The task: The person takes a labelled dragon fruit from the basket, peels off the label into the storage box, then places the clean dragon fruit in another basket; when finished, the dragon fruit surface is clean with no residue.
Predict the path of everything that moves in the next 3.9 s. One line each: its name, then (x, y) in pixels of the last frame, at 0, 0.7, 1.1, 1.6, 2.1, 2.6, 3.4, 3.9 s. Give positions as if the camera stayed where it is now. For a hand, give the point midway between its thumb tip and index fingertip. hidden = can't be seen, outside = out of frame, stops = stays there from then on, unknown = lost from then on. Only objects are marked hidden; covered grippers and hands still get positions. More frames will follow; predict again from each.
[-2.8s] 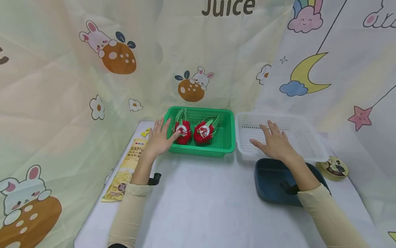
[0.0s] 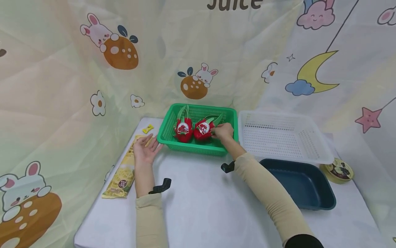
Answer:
red dragon fruit with green leaves: (204, 131) (203, 131) (203, 131) (204, 129) (204, 127) (206, 124) (212, 128) (217, 137)
round red and white sticker label: (204, 128) (204, 127) (205, 126) (204, 124) (205, 121) (207, 119) (213, 125) (218, 134)
right hand: (216, 128) (216, 127) (216, 129) (217, 127) (219, 124) (223, 123) (233, 125) (241, 133)

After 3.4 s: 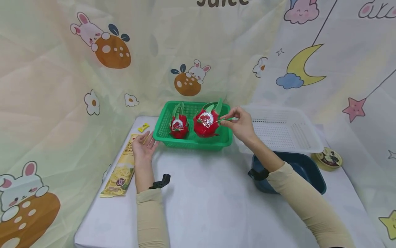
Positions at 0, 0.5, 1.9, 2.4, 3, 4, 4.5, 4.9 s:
red dragon fruit with green leaves: (206, 123) (211, 132) (219, 163) (220, 176) (222, 178) stops
round red and white sticker label: (207, 120) (212, 128) (218, 164) (219, 177) (225, 182) stops
left hand: (147, 133) (147, 133) (148, 133) (149, 132) (151, 136) (199, 146) (213, 156) (216, 157)
right hand: (226, 119) (234, 127) (243, 166) (243, 179) (241, 177) (240, 171) (237, 173) (236, 173)

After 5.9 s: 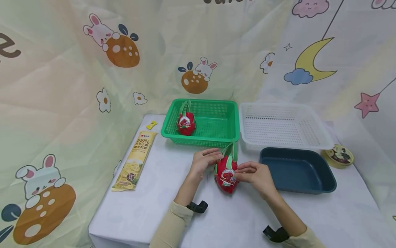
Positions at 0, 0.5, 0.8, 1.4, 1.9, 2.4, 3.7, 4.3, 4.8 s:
round red and white sticker label: (228, 178) (227, 178) (227, 177) (227, 177) (226, 177) (226, 177) (243, 161) (259, 158) (270, 157)
right hand: (238, 173) (237, 172) (237, 172) (237, 171) (237, 172) (236, 172) (251, 159) (267, 150) (279, 149)

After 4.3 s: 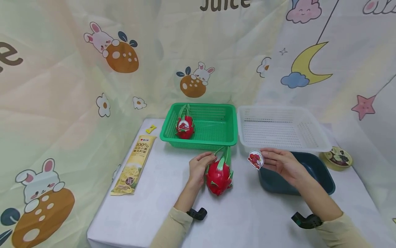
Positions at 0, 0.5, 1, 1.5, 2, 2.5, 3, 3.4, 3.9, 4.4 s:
round red and white sticker label: (256, 160) (266, 160) (272, 160) (273, 163) (271, 171) (270, 174) stops
right hand: (265, 153) (277, 151) (279, 149) (280, 151) (277, 159) (276, 166) (275, 165) (277, 163) (272, 155) (258, 158)

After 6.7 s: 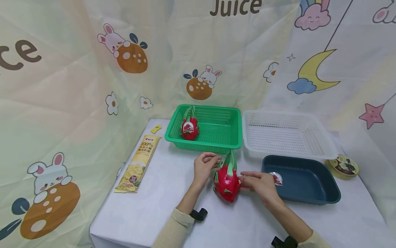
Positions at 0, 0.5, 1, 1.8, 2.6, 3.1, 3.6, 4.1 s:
red dragon fruit with green leaves: (227, 183) (230, 186) (235, 186) (251, 168) (266, 141) (264, 132) (264, 133) (260, 132)
left hand: (219, 157) (220, 157) (220, 157) (229, 154) (239, 151) (249, 151) (253, 149) (252, 148)
right hand: (244, 176) (247, 179) (254, 178) (272, 162) (289, 135) (285, 123) (283, 124) (277, 125)

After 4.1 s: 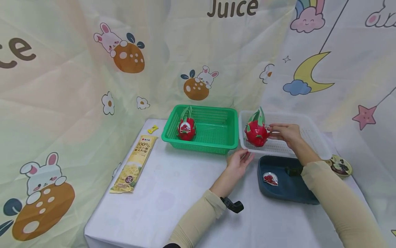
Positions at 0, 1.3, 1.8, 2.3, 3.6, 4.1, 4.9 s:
left hand: (248, 148) (249, 149) (239, 151) (222, 152) (170, 144) (160, 142) (159, 141)
right hand: (273, 126) (272, 130) (275, 123) (263, 114) (210, 118) (199, 121) (197, 125)

